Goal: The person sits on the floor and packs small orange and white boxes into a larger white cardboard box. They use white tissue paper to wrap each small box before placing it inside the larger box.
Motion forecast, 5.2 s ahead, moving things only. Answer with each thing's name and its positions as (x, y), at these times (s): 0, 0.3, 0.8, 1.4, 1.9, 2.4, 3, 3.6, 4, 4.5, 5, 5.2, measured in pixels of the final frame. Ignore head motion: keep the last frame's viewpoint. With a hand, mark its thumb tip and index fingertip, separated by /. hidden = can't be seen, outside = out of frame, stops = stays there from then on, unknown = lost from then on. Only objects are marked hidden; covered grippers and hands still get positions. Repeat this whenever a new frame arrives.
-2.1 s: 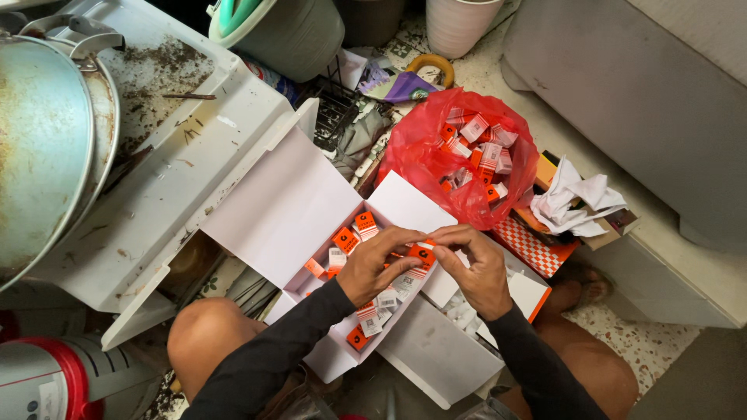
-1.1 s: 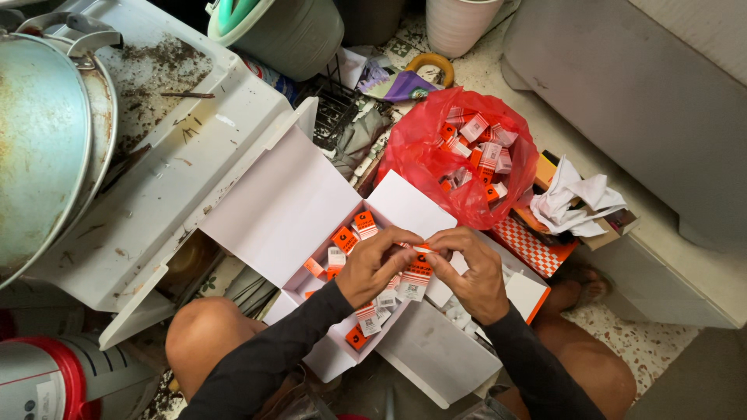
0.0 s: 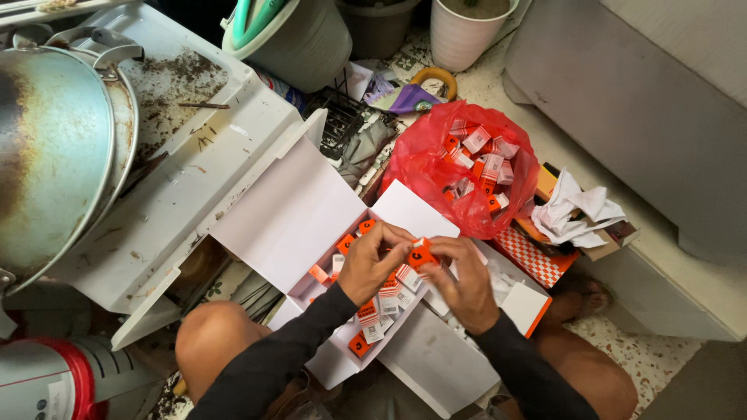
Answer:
small orange and white carton: (423, 257) (433, 261) (433, 264) (346, 280) hidden hidden hidden hidden hidden hidden hidden hidden
white wiping cloth: (573, 212) (573, 212) (573, 212) (573, 212) (573, 212) (573, 212) (573, 212) (573, 212) (564, 207) (565, 206) (453, 219) (417, 239)
small white glue bottle: hidden hidden hidden hidden hidden hidden hidden (421, 250) (414, 241) (408, 237) (423, 247) hidden
left hand: (408, 246)/(402, 246) (414, 251)/(412, 247) (415, 266)/(414, 250) (359, 262)/(351, 241) (358, 279)/(346, 264) (370, 276)/(364, 264) (398, 271)/(391, 261) (419, 262)/(424, 258) (412, 252)/(414, 247) (404, 244)/(410, 241) (419, 254)/(421, 248) (414, 253)/(415, 250)
right hand: (422, 264)/(430, 246) (417, 269)/(434, 238) (420, 281)/(438, 241) (497, 291)/(499, 287) (480, 313)/(482, 287) (477, 312)/(471, 293) (486, 275)/(490, 273) (545, 212)/(557, 186) (580, 224)/(582, 205) (586, 197)/(595, 197) (475, 223)/(484, 205) (424, 249)/(434, 232)

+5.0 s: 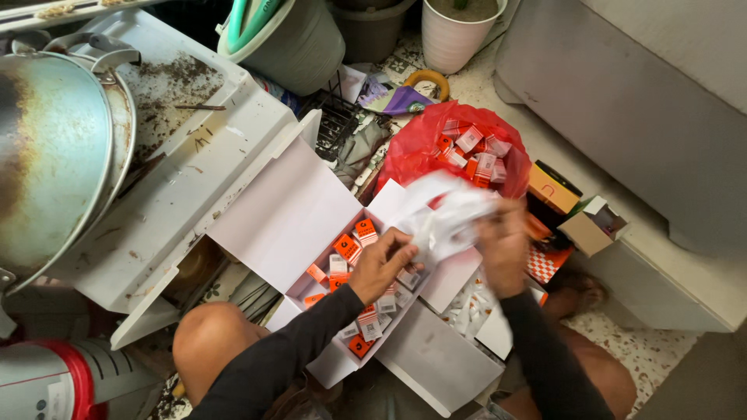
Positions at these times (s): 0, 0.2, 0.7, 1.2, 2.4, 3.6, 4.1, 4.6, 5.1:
white wiping cloth: (446, 213) (411, 235) (428, 241) (432, 258) (403, 267) (430, 249) (413, 264) (423, 243) (420, 256)
small white glue bottle: (418, 243) hidden hidden hidden (387, 220) hidden (398, 234) (407, 229) (400, 231)
left hand: (414, 250)/(416, 245) (408, 249)/(410, 246) (414, 250)/(416, 230) (421, 262)/(420, 243) (391, 231)/(389, 224) (410, 254)/(415, 246) (405, 249)/(399, 235) (414, 248)/(413, 227) (402, 238)/(402, 224)
right hand: (467, 218)/(477, 200) (418, 245)/(428, 229) (423, 244)/(440, 222) (432, 231)/(439, 227) (408, 258)/(415, 249) (421, 248)/(425, 227) (406, 258)/(406, 247) (417, 250)/(419, 233) (421, 253)/(420, 243)

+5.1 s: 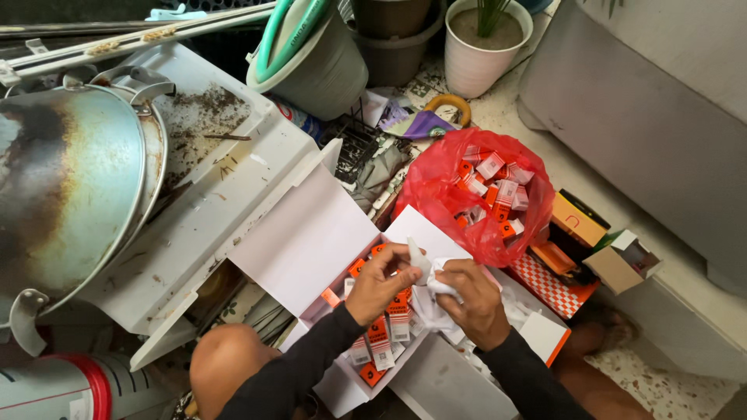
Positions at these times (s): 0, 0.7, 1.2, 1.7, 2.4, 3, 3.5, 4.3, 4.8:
white wiping cloth: (438, 286) (428, 278) (437, 283) (439, 283) (451, 287) (560, 212) (577, 220) stops
small white glue bottle: (418, 262) (403, 252) (409, 252) (414, 252) (424, 264) (377, 219) (386, 224) (385, 248) (396, 273)
small orange and white carton: hidden hidden hidden hidden hidden hidden (479, 189) (434, 282) (446, 275)
left hand: (420, 271)/(420, 255) (412, 271)/(403, 248) (425, 279)/(423, 263) (413, 265)/(407, 247) (419, 276)/(420, 264) (371, 231)/(372, 220) (379, 233)/(379, 221) (406, 260)/(401, 240) (410, 284)/(409, 269)
right hand: (438, 285)/(438, 276) (424, 291)/(421, 282) (432, 282)/(435, 271) (445, 274)/(455, 262) (451, 267)/(462, 261) (556, 215)/(560, 206) (467, 198)/(478, 189) (451, 291)/(455, 273) (467, 278)/(468, 261)

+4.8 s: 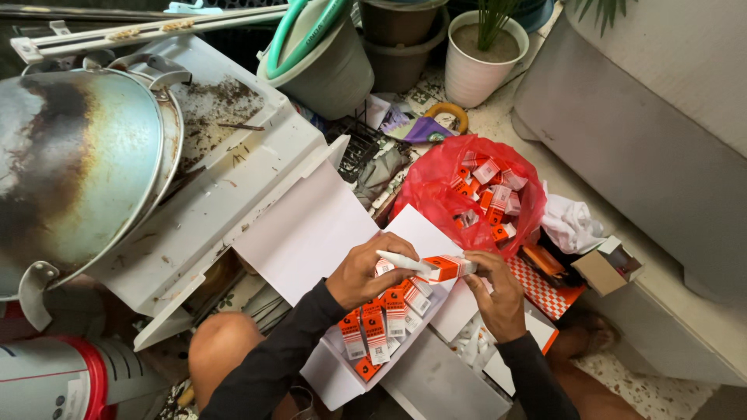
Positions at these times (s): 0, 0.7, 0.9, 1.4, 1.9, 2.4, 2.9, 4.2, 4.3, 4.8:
small white glue bottle: (403, 261) (396, 272) (401, 273) (406, 279) (410, 284) hidden hidden hidden hidden hidden
small orange and white carton: (446, 268) (443, 279) (445, 279) (442, 277) (443, 277) (424, 276) (428, 277) stops
left hand: (415, 272)/(415, 257) (416, 286)/(412, 271) (419, 287)/(417, 274) (412, 286)/(414, 271) (417, 290)/(425, 273) (420, 286)/(417, 237) (428, 291)/(418, 252) (443, 312)/(439, 270) (442, 307)/(438, 267) (433, 295)/(432, 262)
right hand: (466, 272)/(468, 256) (461, 278)/(462, 263) (461, 278)/(463, 262) (462, 278)/(466, 263) (458, 279)/(461, 264) (432, 297)/(431, 278) (435, 301)/(436, 282) (458, 286)/(452, 272) (450, 288)/(449, 275) (450, 282)/(460, 267)

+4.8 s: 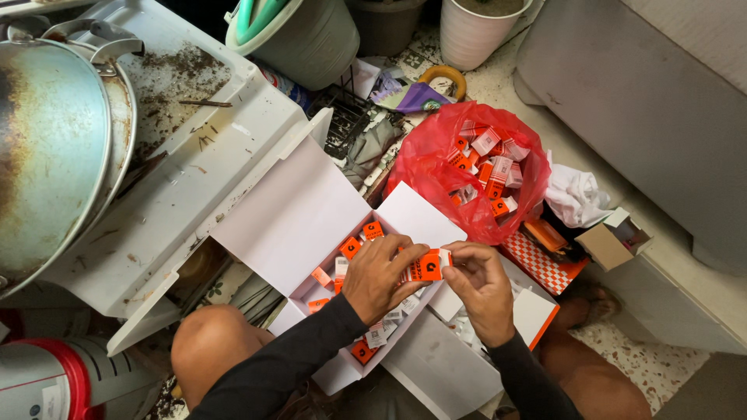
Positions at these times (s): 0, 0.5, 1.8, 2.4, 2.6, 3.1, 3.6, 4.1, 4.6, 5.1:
small orange and white carton: (427, 266) (425, 267) (345, 303) hidden hidden hidden hidden hidden hidden hidden
small white glue bottle: hidden hidden hidden hidden hidden hidden (470, 250) (412, 255) (395, 229) (404, 232)
left hand: (428, 282)/(426, 247) (429, 272)/(423, 252) (366, 286)/(352, 257) (366, 279)/(361, 265) (369, 278)/(366, 260) (380, 276)/(379, 261) (426, 269)/(429, 258) (409, 245)/(410, 242) (403, 242)/(399, 217) (402, 245)/(408, 225)
right hand: (446, 268)/(457, 252) (445, 268)/(448, 264) (500, 289)/(498, 288) (480, 311)/(484, 293) (479, 307)/(481, 300) (487, 298)/(496, 290) (479, 265)/(485, 252) (484, 252)/(484, 238) (552, 222)/(564, 208) (595, 204)/(632, 197)

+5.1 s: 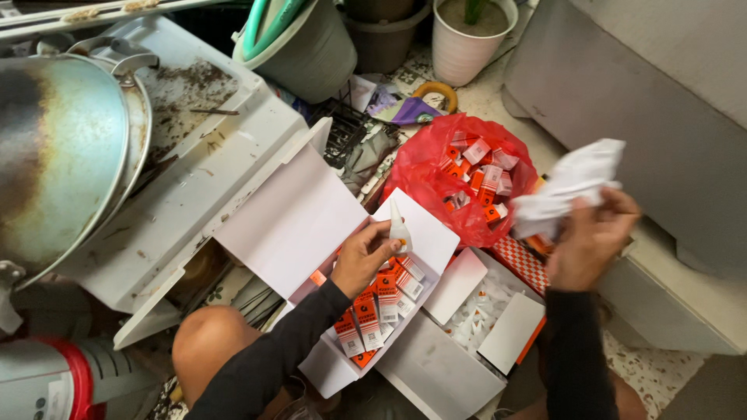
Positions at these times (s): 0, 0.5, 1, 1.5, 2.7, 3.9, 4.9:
white wiping cloth: (567, 190) (421, 249) (412, 260) (428, 258) (424, 262) (419, 262) (419, 272)
small white glue bottle: (399, 231) (410, 239) (413, 250) (416, 261) hidden hidden hidden
left hand: (398, 242)/(403, 226) (404, 256)/(400, 237) (406, 256)/(408, 238) (425, 275)/(420, 242) (415, 263)/(417, 247) (408, 259)/(407, 247) (414, 272)/(417, 255)
right hand: (576, 201)/(608, 195) (417, 259)/(421, 246) (420, 255)/(428, 248) (439, 248)/(440, 228) (441, 250)/(442, 233) (430, 252)/(433, 240) (432, 255)/(438, 244)

